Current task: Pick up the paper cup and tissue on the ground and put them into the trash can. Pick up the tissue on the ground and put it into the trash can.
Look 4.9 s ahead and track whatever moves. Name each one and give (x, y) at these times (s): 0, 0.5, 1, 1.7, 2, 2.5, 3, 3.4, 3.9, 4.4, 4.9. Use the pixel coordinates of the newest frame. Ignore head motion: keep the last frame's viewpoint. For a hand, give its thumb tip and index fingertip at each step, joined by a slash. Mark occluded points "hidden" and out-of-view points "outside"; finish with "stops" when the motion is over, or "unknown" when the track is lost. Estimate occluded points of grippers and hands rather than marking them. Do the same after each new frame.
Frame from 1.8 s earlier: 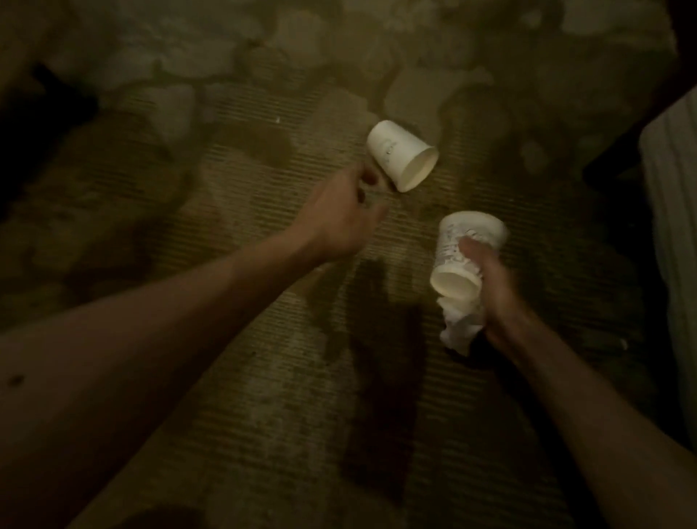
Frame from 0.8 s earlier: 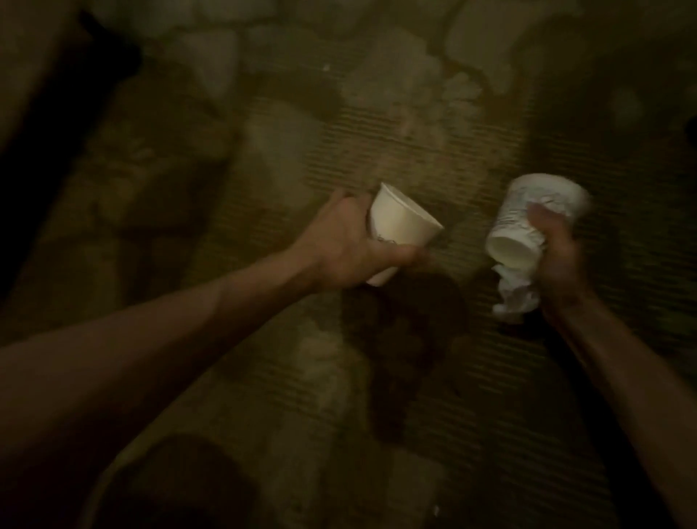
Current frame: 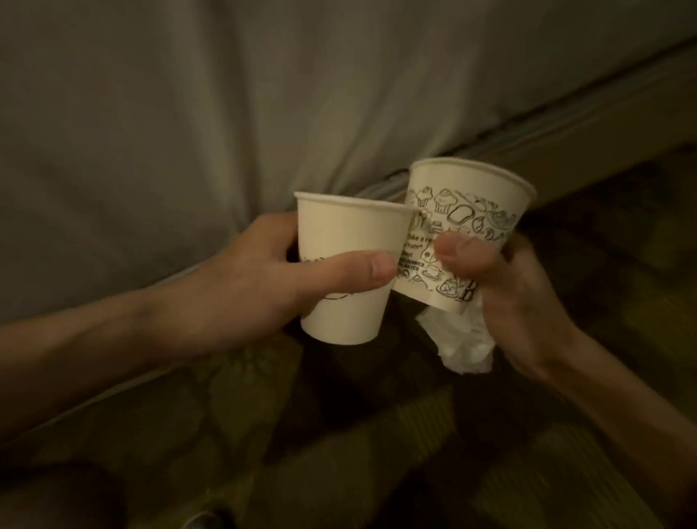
doodle-patterned paper cup: (460, 231) hidden hidden outside outside hidden hidden hidden hidden hidden hidden
crumpled white tissue: (461, 338) hidden hidden outside outside hidden hidden hidden hidden hidden hidden
white paper cup with small print: (348, 266) hidden hidden outside outside hidden hidden hidden hidden hidden hidden

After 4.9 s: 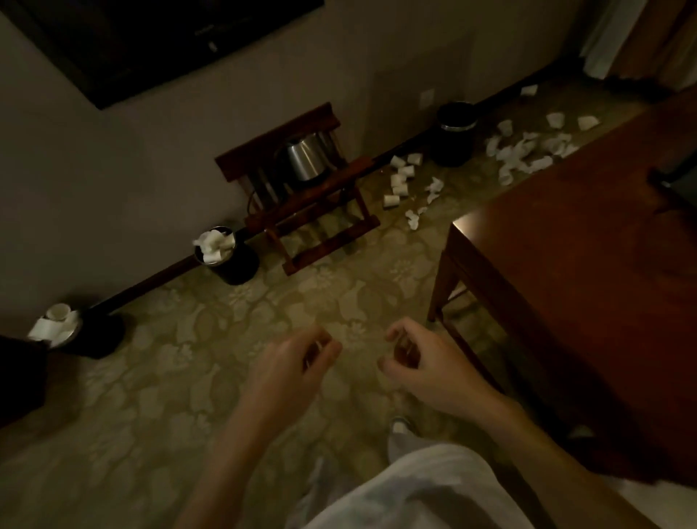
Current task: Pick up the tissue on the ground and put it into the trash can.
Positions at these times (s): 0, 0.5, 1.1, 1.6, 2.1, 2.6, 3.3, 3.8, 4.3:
left hand: (340, 344)/(338, 355) (330, 153)/(329, 161) (411, 83)/(408, 90) (432, 77)/(428, 84) (438, 83)/(437, 91) (432, 149)/(433, 153) (436, 197)/(429, 202) (428, 191)/(428, 193) (427, 182)/(430, 184)
right hand: (376, 357)/(382, 344) (358, 179)/(367, 178) (420, 109)/(425, 108) (440, 94)/(447, 94) (464, 84)/(462, 86) (447, 139)/(448, 140) (434, 185)/(430, 183) (432, 172)/(434, 173) (435, 187)/(433, 188)

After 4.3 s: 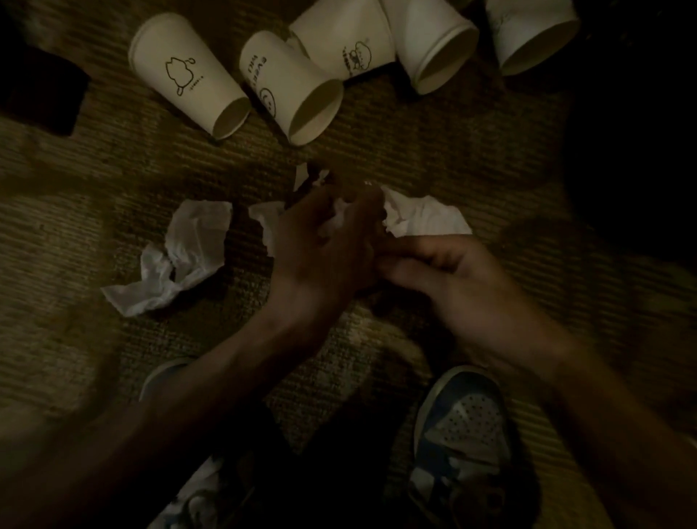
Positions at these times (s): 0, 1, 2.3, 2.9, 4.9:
narrow tissue strip: (265, 221) (265, 221) (247, 235) hidden hidden
long crumpled tissue: (178, 256) (178, 256) (178, 256) (178, 256) (130, 168)
left hand: (376, 189)/(376, 217) (385, 204)/(397, 230) (207, 186)/(205, 196) (224, 192)/(259, 209) (153, 133)/(133, 139)
right hand: (376, 263)/(355, 261) (443, 235)/(462, 238) (274, 221)/(268, 197) (237, 235)/(225, 244) (216, 106)/(176, 183)

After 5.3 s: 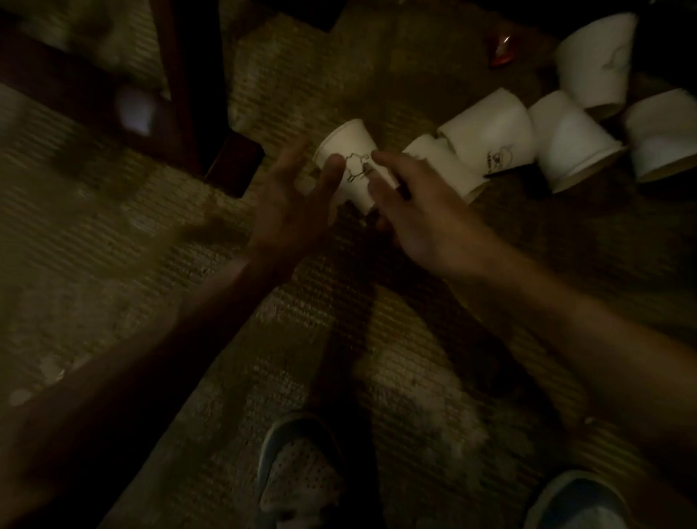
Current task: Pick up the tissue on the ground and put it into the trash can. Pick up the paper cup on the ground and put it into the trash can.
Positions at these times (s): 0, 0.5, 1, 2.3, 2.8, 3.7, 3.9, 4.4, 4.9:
long crumpled tissue: (346, 214) (391, 157) hidden hidden hidden hidden hidden hidden hidden
paper cup with cat drawing: (354, 164) (439, 198) hidden hidden hidden hidden hidden hidden hidden
paper cup with smiley and text: (446, 166) (446, 166) (446, 166) (446, 166) (441, 184) (505, 234) (513, 228) (549, 217) (562, 219)
flattened paper cup with logo: (490, 133) (490, 133) (490, 133) (490, 133) (490, 133) (482, 139) (479, 140) (582, 63) (645, 61)
left hand: (332, 153)/(315, 139) (476, 111)/(452, 153) unknown
right hand: (369, 173)/(366, 151) (464, 192)/(512, 80) unknown

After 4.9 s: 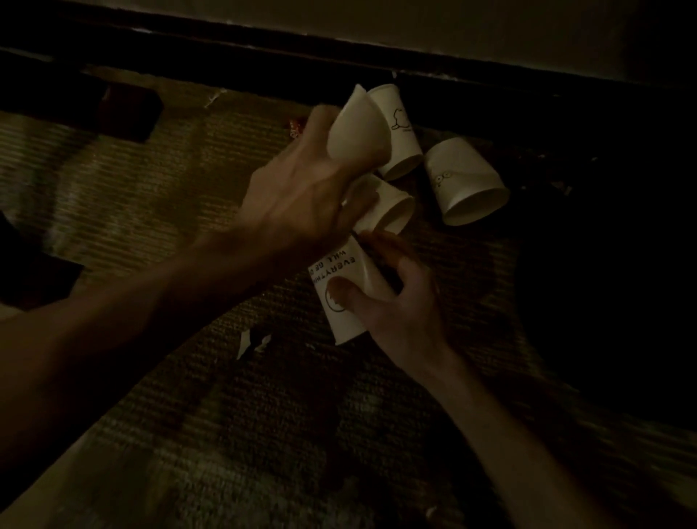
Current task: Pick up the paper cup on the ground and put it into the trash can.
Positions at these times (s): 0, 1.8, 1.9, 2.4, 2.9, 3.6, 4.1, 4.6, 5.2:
flattened paper cup with logo: (357, 136) outside outside hidden hidden hidden hidden hidden hidden
paper cup with dog face: (383, 205) (383, 205) (383, 205) (383, 205) (368, 277) (385, 273) (356, 320) (366, 311) (404, 261)

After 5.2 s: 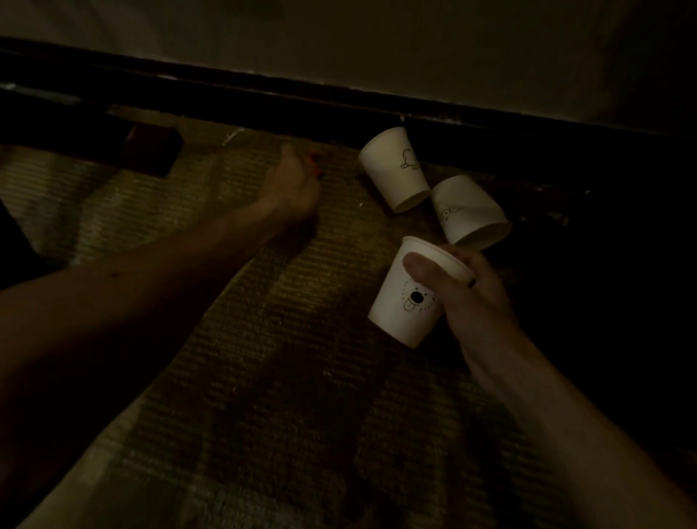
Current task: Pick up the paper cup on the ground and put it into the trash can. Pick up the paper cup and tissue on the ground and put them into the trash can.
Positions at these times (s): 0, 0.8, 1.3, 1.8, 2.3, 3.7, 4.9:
paper cup with dog face: (417, 291) (443, 282) (428, 286) (493, 258) hidden hidden hidden
paper cup with cat drawing: (395, 169) (395, 169) (389, 173) (350, 50) hidden hidden hidden
dented paper cup: (470, 212) (470, 212) (460, 207) (524, 61) hidden hidden hidden
small red wrapper: (316, 166) (361, 182) (370, 203) (286, 129) hidden hidden hidden
left hand: (311, 162)/(301, 158) (357, 151)/(349, 135) (373, 165)/(371, 159) outside/(312, 17) unknown
right hand: (418, 268)/(430, 242) (443, 259)/(458, 213) (412, 252)/(438, 223) (440, 175)/(515, 106) unknown

